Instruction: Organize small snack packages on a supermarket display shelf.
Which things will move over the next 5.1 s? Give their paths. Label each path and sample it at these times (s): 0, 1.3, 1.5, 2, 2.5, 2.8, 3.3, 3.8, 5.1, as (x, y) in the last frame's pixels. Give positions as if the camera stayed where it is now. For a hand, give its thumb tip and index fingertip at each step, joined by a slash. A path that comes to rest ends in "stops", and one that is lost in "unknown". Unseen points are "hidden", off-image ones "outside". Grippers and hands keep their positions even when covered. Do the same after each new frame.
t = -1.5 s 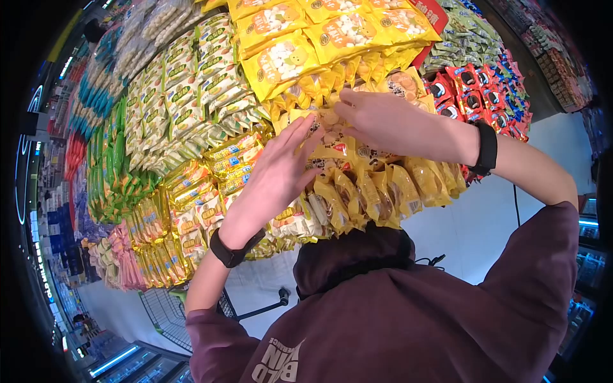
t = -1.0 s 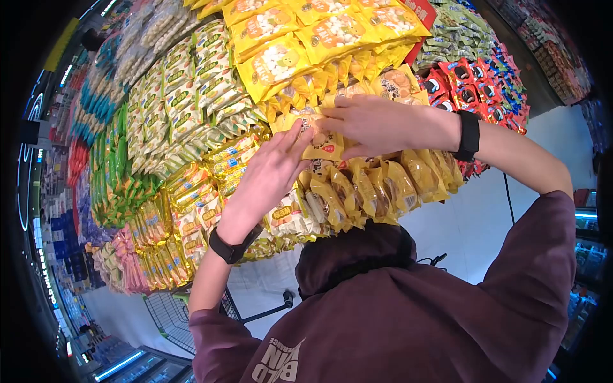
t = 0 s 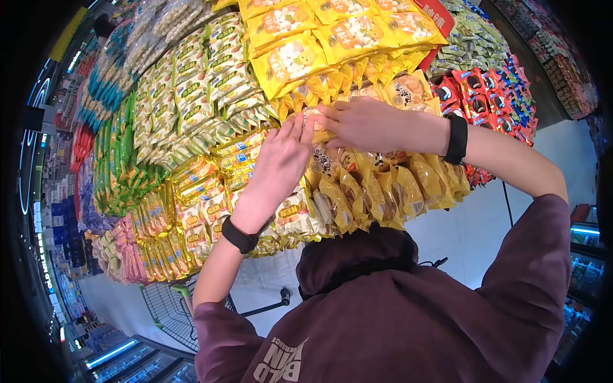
left hand: (311, 147)/(310, 118) (307, 154)/(311, 131) (308, 151)/(311, 130) (301, 150)/(310, 124) (289, 152)/(313, 123) (286, 154)/(309, 123) (293, 151)/(312, 127) (295, 162)/(302, 148) (299, 152)/(314, 128)
right hand: (335, 148)/(328, 122) (342, 136)/(318, 117) (337, 130)/(326, 118) (343, 140)/(324, 122) (339, 135)/(323, 116) (336, 138)/(323, 120) (336, 135)/(319, 116) (343, 134)/(349, 124) (333, 137)/(326, 126)

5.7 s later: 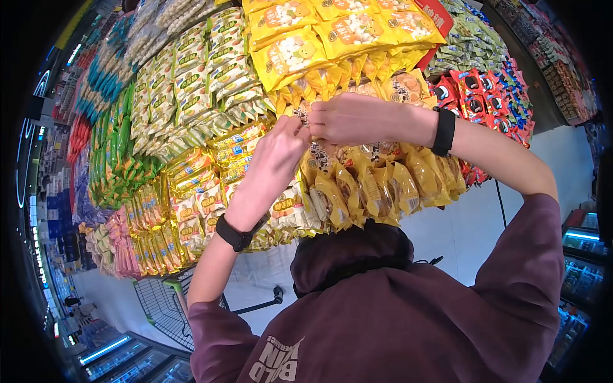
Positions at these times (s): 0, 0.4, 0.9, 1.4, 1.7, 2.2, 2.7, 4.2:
left hand: (303, 146)/(305, 132) (280, 160)/(284, 150) (286, 159)/(287, 154) (284, 158)/(282, 158) (289, 161)/(286, 162) (292, 153)/(285, 145) (299, 146)/(314, 122) (294, 144)/(304, 119)
right hand: (326, 143)/(328, 130) (349, 133)/(347, 127) (353, 133)/(352, 128) (354, 134)/(352, 130) (357, 130)/(354, 128) (343, 110)/(359, 112) (338, 115)/(351, 122) (329, 136)/(318, 122)

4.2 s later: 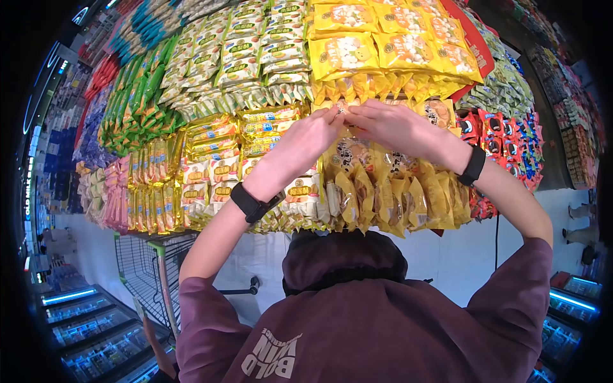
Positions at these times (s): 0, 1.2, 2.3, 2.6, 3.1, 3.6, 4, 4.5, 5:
shopping cart with green trim: (153, 273) (153, 273) (153, 273) (153, 273) (153, 273) (153, 273) (145, 290) (152, 283) (150, 287)
left hand: (326, 135)/(341, 115) (315, 141)/(336, 121) (313, 151)/(322, 142) (329, 150)/(338, 140) (327, 168)/(328, 151) (150, 259)/(146, 257) (169, 279)/(158, 276) (173, 271)/(164, 265) (185, 276)/(177, 274)
right hand: (361, 137)/(354, 122) (378, 136)/(364, 120) (382, 143)/(376, 137) (372, 142)/(365, 133) (365, 142)/(357, 131) (268, 161)/(253, 144) (181, 274)/(171, 265) (186, 280)/(170, 273) (183, 279)/(171, 272)

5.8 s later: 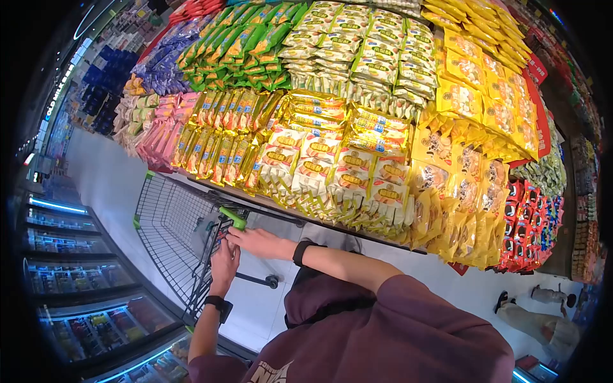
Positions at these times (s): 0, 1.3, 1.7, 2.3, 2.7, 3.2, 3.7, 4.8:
shopping cart with green trim: (184, 235) (256, 291) (275, 300) (324, 305) (348, 316) (376, 341) (401, 344) (432, 323)
left hand: (237, 247)/(228, 246) (341, 275)/(332, 275) (361, 288)/(353, 287) (389, 299)/(384, 297) (409, 307)/(405, 307) (432, 318)/(429, 319) (450, 320)/(447, 321) (475, 307)/(474, 305)
right hand: (246, 245)/(230, 237) (343, 275)/(337, 268) (366, 286)/(359, 279) (405, 297)/(398, 295) (427, 305)/(421, 304) (445, 316)/(442, 316) (464, 319)/(461, 318) (553, 231)/(554, 227)

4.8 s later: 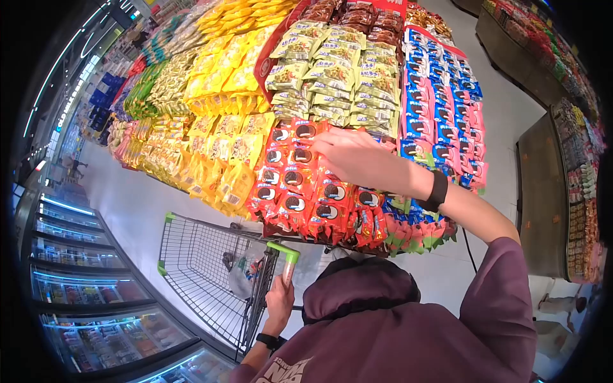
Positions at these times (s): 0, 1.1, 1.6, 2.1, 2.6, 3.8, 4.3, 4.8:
shopping cart with green trim: (220, 273) (236, 258) stops
left hand: (290, 283)/(284, 278) (260, 164)/(253, 168) (286, 86)/(290, 70) (276, 89)/(293, 70) (318, 91)/(308, 66) (319, 97)/(309, 71) (320, 96)/(308, 68) (380, 55)/(380, 40)
right hand: (328, 163)/(327, 156) (318, 79)/(324, 64) (322, 83)/(321, 64) (321, 84)/(318, 70) (309, 43)/(311, 29) (384, 69)/(383, 51) (372, 57)/(377, 44) (394, 58)/(395, 73)

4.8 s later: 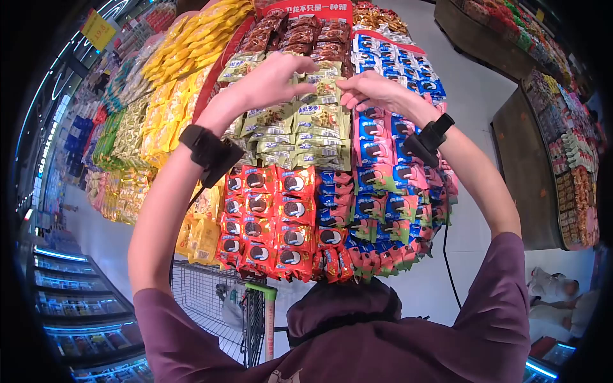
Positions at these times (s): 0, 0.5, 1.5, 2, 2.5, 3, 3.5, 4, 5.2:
left hand: (314, 88)/(314, 68) (330, 102)/(332, 75) (244, 76)/(252, 57) (245, 73)/(249, 57) (286, 75)/(290, 63) (279, 71)/(277, 53) (213, 243)/(214, 243) (273, 327)/(260, 327) (277, 327)/(266, 325)
right hand: (335, 82)/(340, 98) (334, 93)/(343, 103) (288, 64)/(290, 54) (293, 62)/(297, 50) (297, 68)/(304, 59) (346, 55)/(347, 55) (408, 111)/(403, 105) (389, 215)/(388, 204) (368, 189)/(367, 180)

